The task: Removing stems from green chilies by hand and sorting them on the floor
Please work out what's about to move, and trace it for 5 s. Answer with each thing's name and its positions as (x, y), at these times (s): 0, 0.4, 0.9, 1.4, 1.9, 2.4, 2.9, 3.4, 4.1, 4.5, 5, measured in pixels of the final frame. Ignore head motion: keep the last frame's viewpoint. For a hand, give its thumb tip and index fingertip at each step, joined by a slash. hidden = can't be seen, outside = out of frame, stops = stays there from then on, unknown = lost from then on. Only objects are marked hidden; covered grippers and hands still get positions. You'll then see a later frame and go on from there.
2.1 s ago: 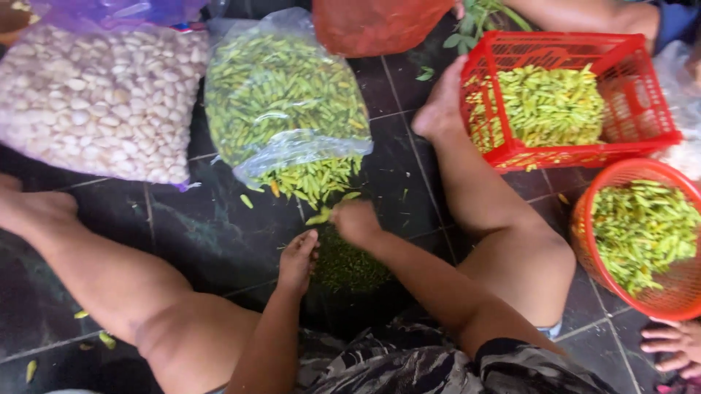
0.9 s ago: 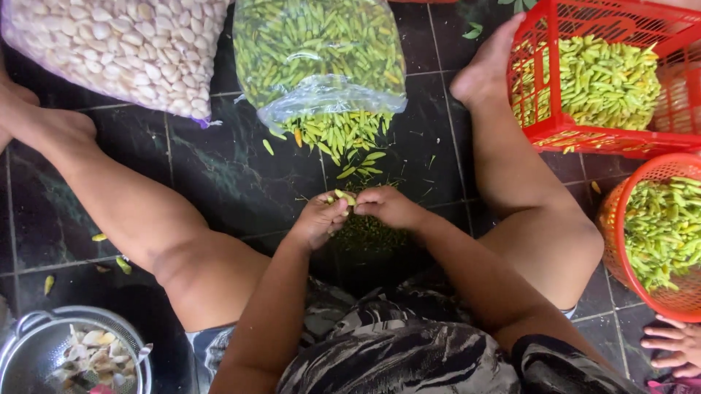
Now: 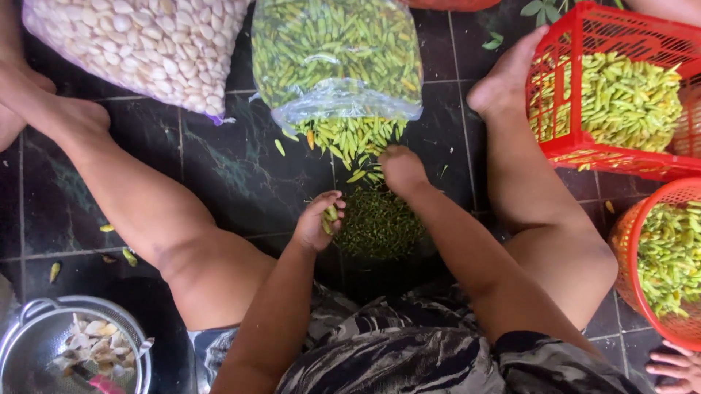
handful of green chilies: (330, 218) (361, 213) (352, 225) (353, 207) (353, 206) (363, 217) (344, 202) (346, 210) (331, 195) (331, 195) (347, 202)
left hand: (333, 198)/(337, 194) (376, 215)/(371, 212) (352, 210)/(361, 209) (363, 200)/(361, 206) (369, 207)/(361, 199) (367, 211)/(365, 208) (350, 196)/(346, 196) (351, 197)/(343, 197) (344, 197)/(342, 191) (339, 191)/(336, 187) (355, 200)/(352, 194)
right hand: (383, 165)/(387, 169) (372, 203)/(374, 204) (389, 169)/(391, 166) (378, 202)/(379, 206) (380, 183)/(381, 182) (381, 178)/(383, 181) (363, 193)/(365, 198) (382, 171)/(388, 168) (360, 176)/(372, 167) (354, 175)/(361, 178) (361, 200)/(361, 204)

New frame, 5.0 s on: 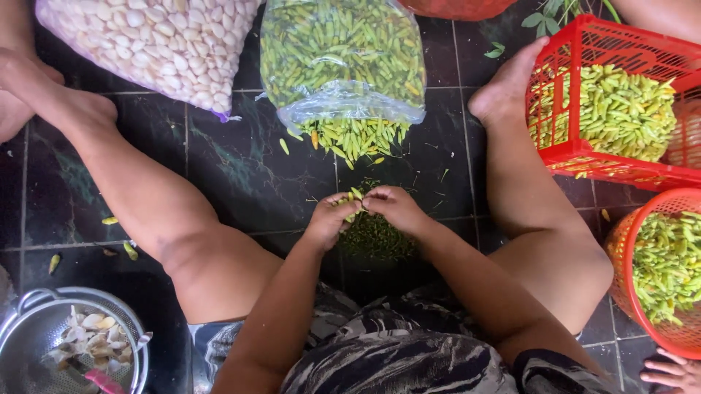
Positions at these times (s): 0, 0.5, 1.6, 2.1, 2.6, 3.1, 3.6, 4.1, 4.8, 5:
handful of green chilies: (350, 204) (355, 208) (340, 207) (358, 208) (412, 210) (447, 202) (637, 107) hidden hidden hidden
left hand: (358, 202)/(356, 196) (363, 203)/(362, 197) (348, 204)/(348, 198) (373, 211)/(370, 204) (433, 204)/(434, 199) (484, 196)/(477, 175) (445, 167)/(441, 144) (353, 146)/(324, 126) (343, 151)/(344, 141) (371, 174)/(377, 177)
right hand: (365, 203)/(365, 206) (370, 209)/(371, 216) (375, 169)/(376, 168) (374, 195)/(374, 203) (414, 178)/(400, 193) (451, 172)/(445, 185) (697, 67)/(651, 29) (548, 43)/(526, 57) (464, 152)/(470, 142) (403, 182)/(407, 162)

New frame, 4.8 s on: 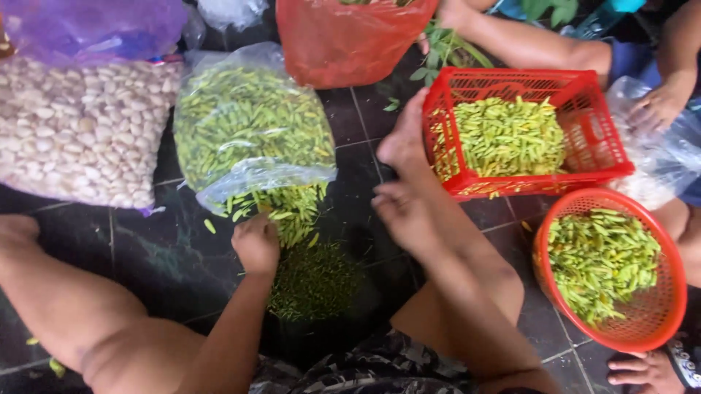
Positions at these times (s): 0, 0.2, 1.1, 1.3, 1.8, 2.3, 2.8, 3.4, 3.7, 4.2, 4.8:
handful of green chilies: hidden (299, 234) (298, 262) (298, 274) (301, 291) (294, 286) (288, 282) (292, 291) (300, 294) (279, 282) (313, 279)
left hand: (271, 223)/(270, 214) (300, 239)/(308, 240) (298, 267)/(302, 263) (303, 268)/(301, 262) (311, 303)/(309, 298) (317, 301)/(316, 304) (275, 273)/(290, 267) (288, 274)/(299, 259) (293, 273)/(305, 261) (281, 271)/(282, 261) (316, 279)/(318, 282)
right hand: (374, 203)/(377, 193) (331, 240)/(331, 221) (327, 255)/(319, 248) (319, 275)/(311, 269) (320, 303)/(319, 304) (298, 296)/(308, 291) (309, 268)/(304, 264) (292, 291)/(295, 284) (302, 287)/(303, 286) (315, 253)/(307, 248) (310, 263)/(311, 270)

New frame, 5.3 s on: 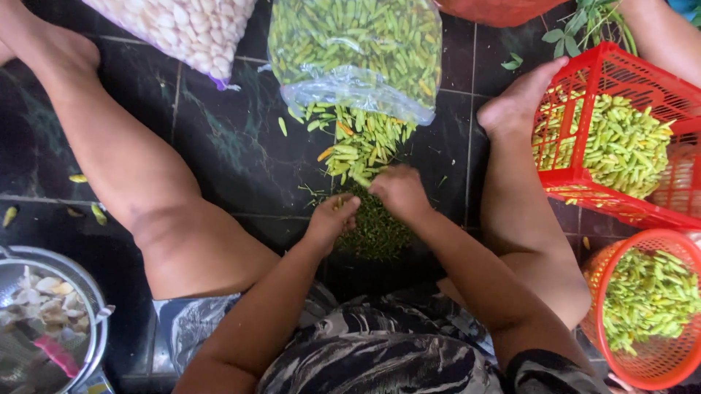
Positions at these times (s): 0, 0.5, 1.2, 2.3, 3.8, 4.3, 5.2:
left hand: (357, 202)/(353, 201) (351, 200)/(352, 202) (352, 198)/(356, 205) (360, 201)/(360, 200) (358, 198)/(354, 196) (343, 196)/(341, 195) (347, 197)/(343, 196)
right hand: (374, 189)/(376, 190) (379, 182)/(385, 173) (376, 215)/(374, 222) (378, 191)/(388, 194) (361, 210)/(369, 216) (361, 158)/(364, 155) (362, 168)/(370, 174)

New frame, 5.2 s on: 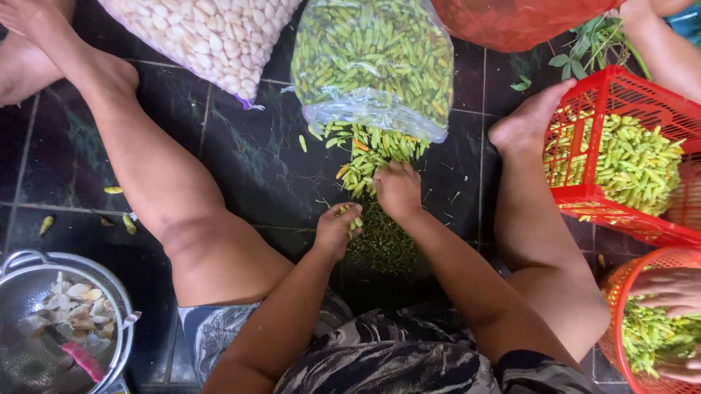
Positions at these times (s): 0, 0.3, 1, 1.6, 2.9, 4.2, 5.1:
left hand: (360, 206)/(356, 205) (368, 211)/(366, 214) (354, 201)/(351, 204) (359, 210)/(357, 209) (372, 223)/(368, 221) (359, 211)/(354, 206) (369, 225)/(366, 220)
right hand: (375, 178)/(383, 185) (374, 216)/(375, 224) (366, 202)/(371, 205) (378, 172)/(379, 173) (377, 223)/(386, 233) (373, 201)/(373, 197) (371, 216)/(369, 216)

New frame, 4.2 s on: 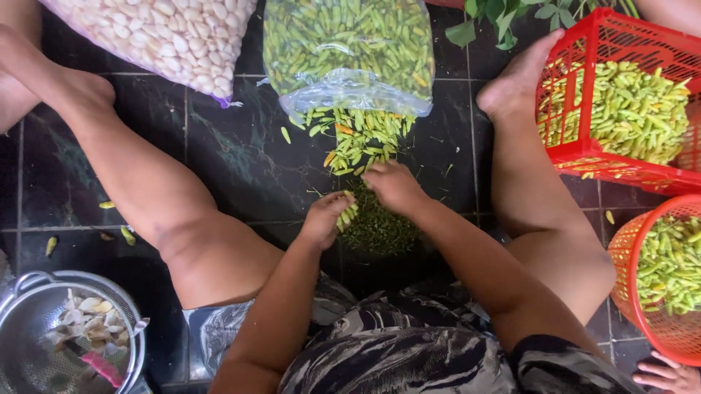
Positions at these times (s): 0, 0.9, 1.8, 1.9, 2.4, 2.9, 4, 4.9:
handful of green chilies: (347, 211) (356, 214) (430, 228) (445, 226) (676, 133) hidden hidden hidden
small bunch of green chilies: hidden hidden hidden hidden hidden hidden (337, 214) (367, 216)
left hand: (352, 198)/(349, 194) (364, 211)/(362, 206) (469, 233)/(465, 195) (491, 233)/(481, 183) (424, 186)/(427, 168) (349, 204)/(345, 194) (332, 204)/(341, 201) (368, 219)/(371, 219)
right hand: (366, 187)/(365, 182) (365, 201)/(364, 202) (433, 183)/(418, 183) (447, 183)/(434, 181) outside/(694, 111) (426, 146)/(484, 87) (366, 192)/(372, 190) (387, 200)/(383, 193)

